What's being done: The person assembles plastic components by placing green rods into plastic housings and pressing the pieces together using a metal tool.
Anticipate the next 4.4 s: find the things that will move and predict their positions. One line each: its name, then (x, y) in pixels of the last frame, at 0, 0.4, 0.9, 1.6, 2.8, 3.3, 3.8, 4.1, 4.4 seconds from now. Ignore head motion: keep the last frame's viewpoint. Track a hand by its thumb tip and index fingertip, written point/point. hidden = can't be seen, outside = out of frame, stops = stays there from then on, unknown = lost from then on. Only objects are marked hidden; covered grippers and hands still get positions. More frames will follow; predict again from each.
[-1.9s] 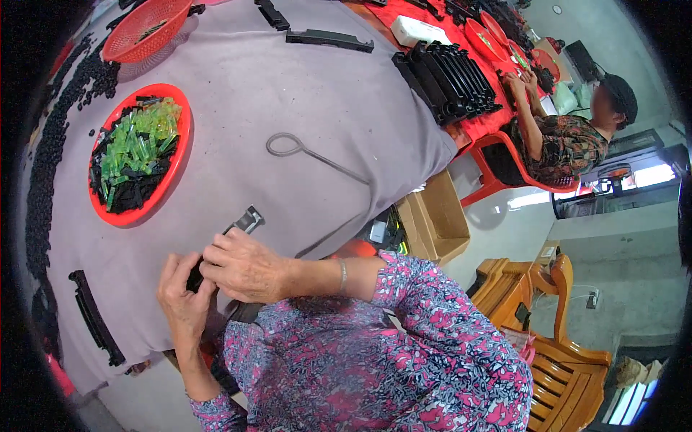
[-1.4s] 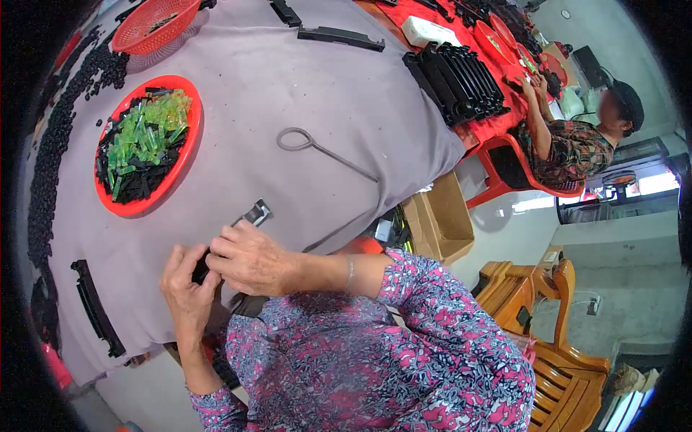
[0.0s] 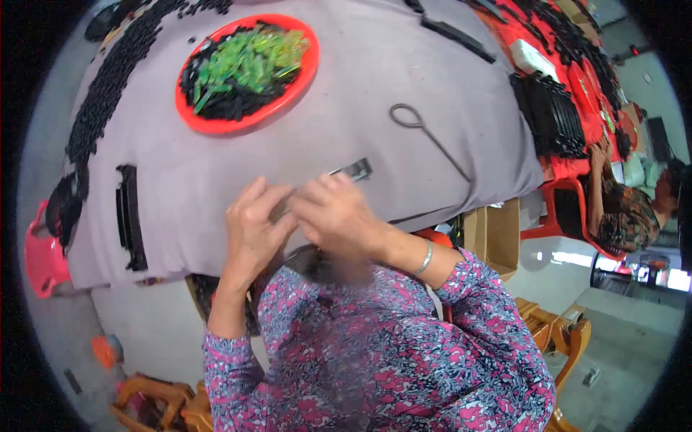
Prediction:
long black plastic housing: (316, 190) (313, 189) (312, 192) (312, 191) (310, 195) (302, 197) (308, 200) stops
left hand: (291, 212)/(286, 189) (296, 208)/(293, 184) (298, 207)/(295, 181) (300, 205)/(297, 181) (302, 211)/(298, 186) (254, 198)/(244, 180) (183, 199)/(202, 217) (187, 202)/(206, 226) (261, 211)/(247, 210)
right hand: (305, 220)/(298, 206) (318, 211)/(303, 196) (357, 164)/(352, 152) (327, 200)/(326, 188) (328, 203)/(324, 191) (376, 157)/(374, 148) (374, 149)/(373, 148) stops

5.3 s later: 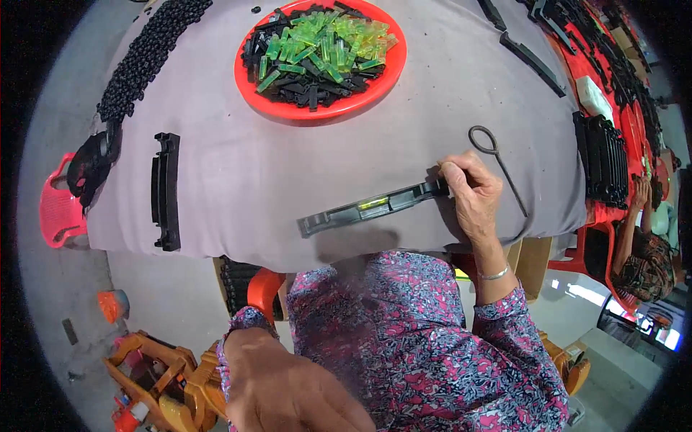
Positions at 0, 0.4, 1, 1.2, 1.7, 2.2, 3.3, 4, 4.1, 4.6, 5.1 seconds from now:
long black plastic housing: (375, 207) (373, 208) (376, 203) (376, 200) (377, 204) (382, 199) (386, 194) stops
left hand: outside outside (376, 284)/(373, 252) (359, 224)/(360, 187) (347, 221)/(351, 197) (352, 213)/(354, 189) (364, 206)/(359, 187) stops
right hand: (445, 167)/(443, 166) (442, 165)/(440, 164) (443, 166)/(442, 163) (444, 159)/(440, 157) (415, 210)/(418, 177) (419, 203)/(421, 176) (349, 92)/(351, 72) (317, 115)/(325, 94) (315, 113)/(325, 95) (311, 112)/(318, 100) (318, 119)/(317, 106)

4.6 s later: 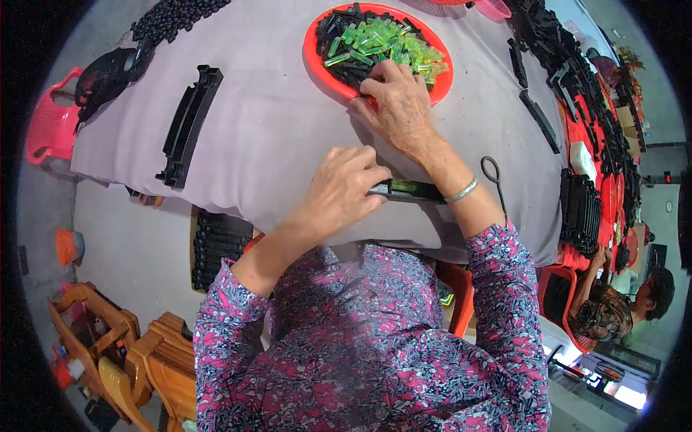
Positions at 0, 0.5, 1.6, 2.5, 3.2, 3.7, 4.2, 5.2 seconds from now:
small black plastic strip: hidden hidden (399, 161) (409, 193) stops
left hand: (379, 197)/(383, 181) (379, 196)/(385, 177) (387, 171)/(388, 159) (386, 205)/(389, 181) (386, 210)/(390, 183) (383, 209)/(389, 187) (384, 210)/(389, 183) (371, 211)/(388, 199)
right hand: (357, 101)/(367, 93) (359, 110)/(363, 98) (412, 154)/(412, 150) (423, 189)/(426, 197) (424, 189)/(428, 202) (422, 189)/(426, 202) (424, 190)/(427, 200) (412, 204)/(422, 193)

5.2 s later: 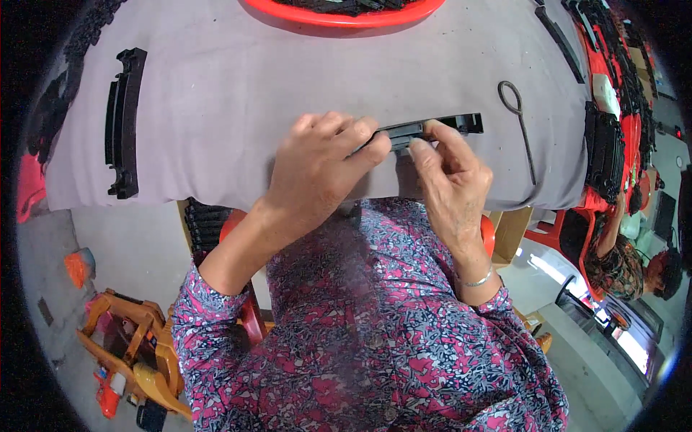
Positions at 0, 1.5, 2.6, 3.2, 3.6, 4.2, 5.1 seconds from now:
metal rod tool with loop handle: hidden (523, 125) (529, 124) (522, 105) (511, 111) (483, 141) (510, 115)
left hand: (359, 160)/(380, 142) (382, 154)/(401, 133) (386, 150)/(400, 131) (390, 153)/(406, 131) (395, 156)/(408, 131) (395, 157)/(406, 136) (387, 148)/(401, 129)
right hand: (413, 146)/(425, 131) (509, 128)/(516, 115) (522, 113)/(516, 104) (573, 81)/(530, 119) (539, 77)/(511, 122) (497, 110)/(483, 145) (547, 84)/(514, 123)

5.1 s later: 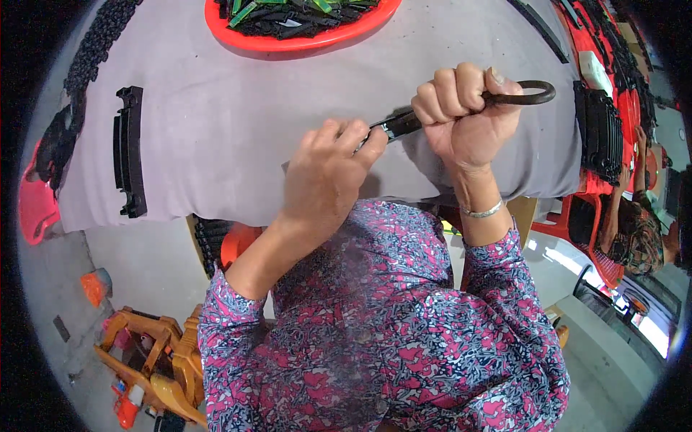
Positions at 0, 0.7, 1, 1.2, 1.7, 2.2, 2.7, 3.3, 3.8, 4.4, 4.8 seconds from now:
long black plastic housing: (371, 136) (370, 138) (370, 139) (371, 138) (366, 131) (360, 140) (346, 156) (360, 151) (384, 144) stops
metal rod tool with loop handle: (468, 104) (467, 106) (465, 102) (465, 100) (463, 95) (461, 95) (460, 95) (477, 97) (474, 92) (464, 81) (461, 79)
left hand: (362, 154)/(374, 134) (362, 154)/(378, 134) (361, 155)/(376, 134) (361, 156)/(376, 136) (361, 143)/(374, 128) (332, 155)/(338, 126) (318, 143)/(343, 124) (392, 182)/(330, 95) (393, 188)/(366, 104) (397, 216)/(405, 160) (389, 212)/(404, 162)
right hand: (503, 64)/(478, 111) (500, 71)/(473, 112) (502, 66)/(475, 106) (501, 63)/(477, 103) (499, 53)/(477, 94) unknown

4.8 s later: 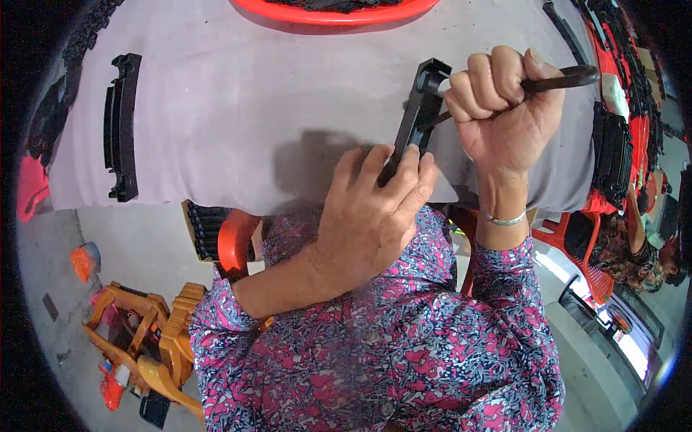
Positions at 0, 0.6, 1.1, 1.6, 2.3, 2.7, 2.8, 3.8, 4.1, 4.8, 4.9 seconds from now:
long black plastic housing: (412, 140) (414, 142) (413, 143) (412, 142) (414, 132) (420, 124) (423, 124) (244, 103) (145, 109) (138, 97) (137, 96)
metal rod tool with loop handle: (512, 91) (513, 90) (511, 88) (497, 78) (483, 57) (511, 87) (503, 96) (499, 106) stops
left hand: (404, 211)/(428, 161) (402, 214)/(431, 162) (401, 216)/(433, 162) (398, 217)/(430, 165) (398, 201)/(434, 156) (410, 192)/(428, 137) (416, 190)/(413, 121) (246, 144)/(223, 122) (155, 142)/(133, 139) (135, 126)/(106, 121) (133, 125)/(105, 119)
right hand: (538, 49)/(518, 103) (537, 48)/(520, 100) (532, 49)/(521, 101) (512, 35)/(509, 86) (501, 10)/(500, 57) (532, 43)/(520, 63) (516, 50)/(506, 66) (408, 120)/(400, 97) (397, 126)/(391, 118) (394, 127)/(391, 117) (429, 108)/(426, 96)

